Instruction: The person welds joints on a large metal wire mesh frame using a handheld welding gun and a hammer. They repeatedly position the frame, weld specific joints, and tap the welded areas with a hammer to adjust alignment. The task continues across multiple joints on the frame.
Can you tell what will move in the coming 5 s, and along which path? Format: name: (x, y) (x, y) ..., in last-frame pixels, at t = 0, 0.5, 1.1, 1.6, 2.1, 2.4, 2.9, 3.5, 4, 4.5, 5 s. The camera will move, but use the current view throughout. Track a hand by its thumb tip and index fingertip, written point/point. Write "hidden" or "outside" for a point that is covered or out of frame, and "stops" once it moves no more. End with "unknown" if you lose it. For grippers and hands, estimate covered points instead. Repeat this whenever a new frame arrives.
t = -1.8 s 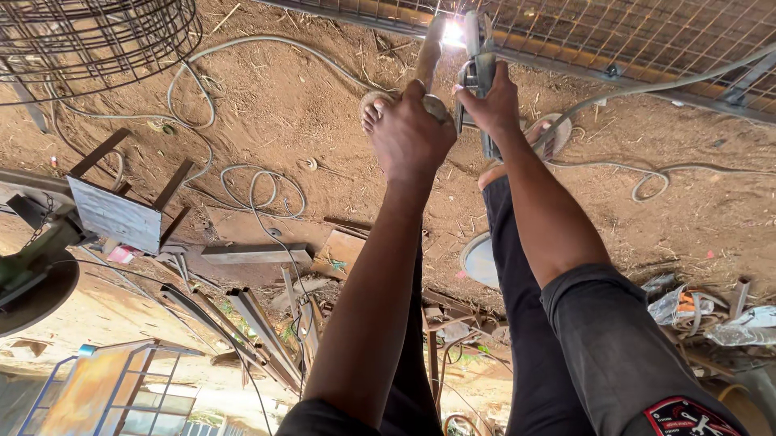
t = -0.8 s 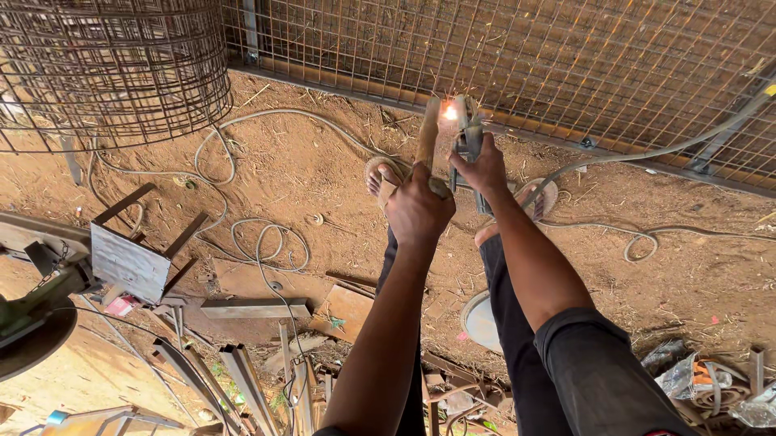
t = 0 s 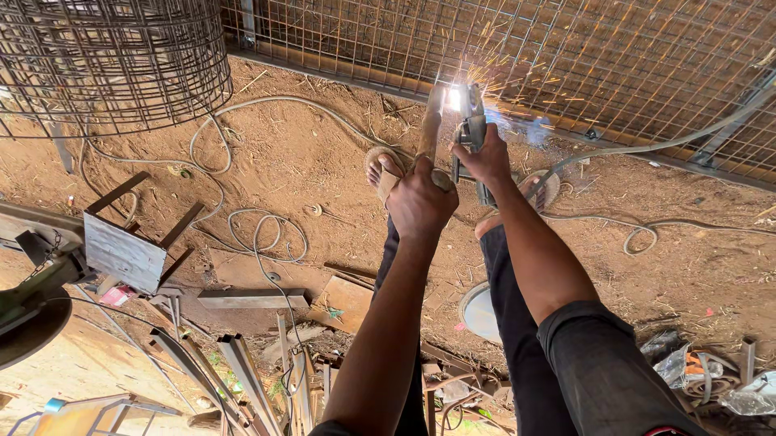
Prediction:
wooden-handled hammer: (428, 137) (429, 141) (424, 141) (431, 142) (350, 143) (331, 123) (330, 119) (344, 114) (346, 114) (346, 117) (350, 120)
welding electrode holder: (473, 131) (473, 134) (492, 130) (507, 170) (514, 212) (495, 214) (431, 177) (405, 135) (407, 136) (413, 131) (416, 135)
left hand: (438, 174)/(430, 168) (442, 177)/(431, 169) (432, 168)/(426, 170) (436, 172)/(427, 161) (350, 167)/(342, 166) (329, 138)/(313, 134) (332, 131)/(316, 122) (340, 123)/(328, 121) (344, 119)/(331, 122) (345, 125)/(332, 127) (351, 120)/(337, 126)
right hand: (454, 147)/(476, 135) (451, 149)/(476, 132) (469, 142)/(491, 128) (481, 185)/(506, 171) (489, 224)/(516, 207) (474, 228)/(500, 211) (417, 183)/(429, 176) (388, 149)/(412, 135) (391, 149)/(413, 136) (396, 147)/(414, 130) (394, 151)/(424, 122)

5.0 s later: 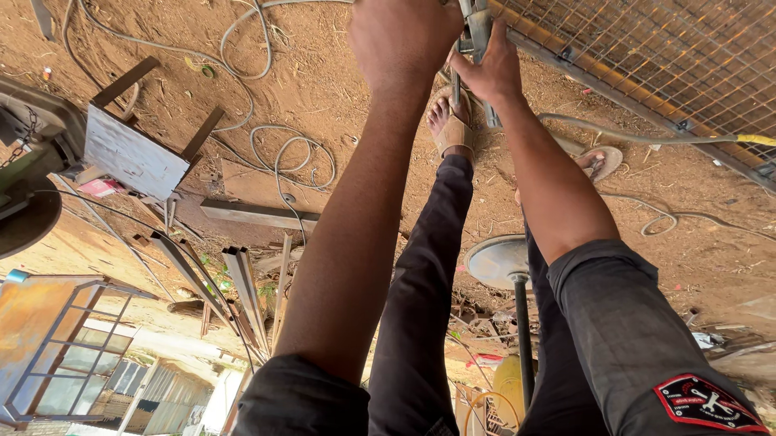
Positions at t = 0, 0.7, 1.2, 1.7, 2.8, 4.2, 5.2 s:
wooden-handled hammer: outside (444, 5) hidden hidden hidden (388, 65) (189, 10)
welding electrode holder: (479, 39) (493, 49) (495, 32) (498, 34) (496, 33) (484, 119) (317, 145)
left hand: outside/(416, 4) (446, 0)/(421, 11) outside/(419, 8) outside/(419, 7) (447, 1)/(423, 13) (371, 89)/(361, 79) (179, 40)/(169, 16)
right hand: (447, 56)/(491, 21) (474, 44)/(486, 34) (466, 47)/outside (473, 48)/(502, 7) (464, 50)/(508, 2) (473, 117)/(474, 110) (335, 131)/(306, 129)

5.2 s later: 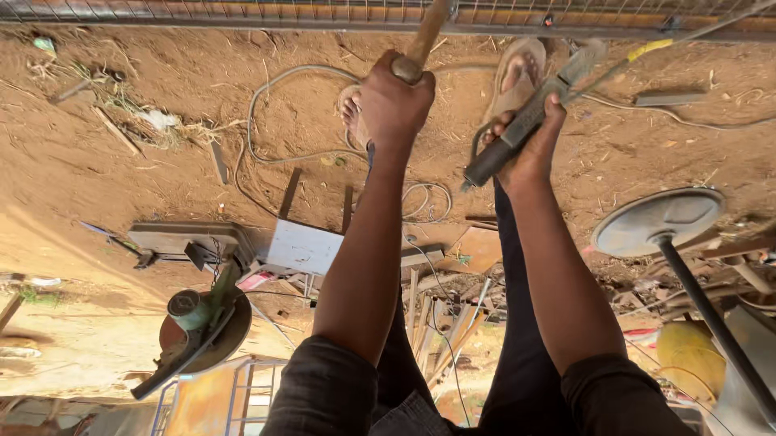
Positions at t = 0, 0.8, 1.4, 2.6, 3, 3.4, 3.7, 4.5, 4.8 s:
wooden-handled hammer: (422, 42) outside outside outside outside outside outside outside outside
welding electrode holder: (533, 113) (512, 65) outside outside outside outside outside outside outside
left hand: (418, 69)/(402, 55) (416, 8)/outside outside outside outside outside outside outside outside
right hand: (556, 91)/(514, 106) (498, 66)/(502, 63) outside outside outside outside outside outside outside

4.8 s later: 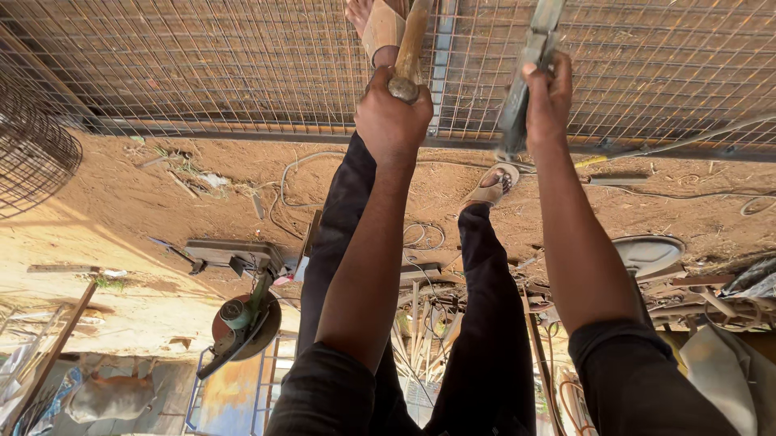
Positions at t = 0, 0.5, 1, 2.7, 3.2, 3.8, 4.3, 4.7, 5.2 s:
wooden-handled hammer: (410, 51) (415, 51) (359, 187) hidden hidden hidden hidden hidden hidden
welding electrode holder: (531, 67) (539, 149) (493, 192) (437, 141) (431, 139) (427, 136) (419, 139) (450, 162) (471, 160)
left hand: (416, 88)/(392, 73) (419, 88)/(393, 69) (364, 219)/(349, 217) unknown
right hand: (525, 71)/(537, 58) (535, 157)/(534, 143) (481, 207)/(494, 176) (428, 151)/(445, 126) (427, 154)/(440, 125) (423, 154)/(433, 121) (417, 161)/(424, 126) (447, 177)/(453, 148) (475, 183)/(486, 150)

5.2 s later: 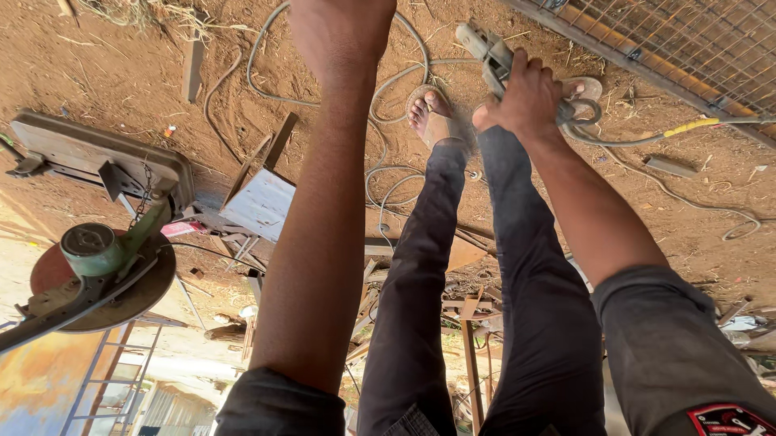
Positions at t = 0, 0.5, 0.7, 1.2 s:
wooden-handled hammer: hidden hidden (379, 52) (338, 49)
welding electrode holder: (498, 64) (546, 37) (574, 79) (646, 222)
left hand: outside (373, 10)/(353, 10) (379, 58)/(367, 57) (337, 134)/(335, 140)
right hand: (492, 101)/(523, 53) (539, 63)/(567, 24) (559, 109)/(592, 72) (624, 234)/(646, 226)

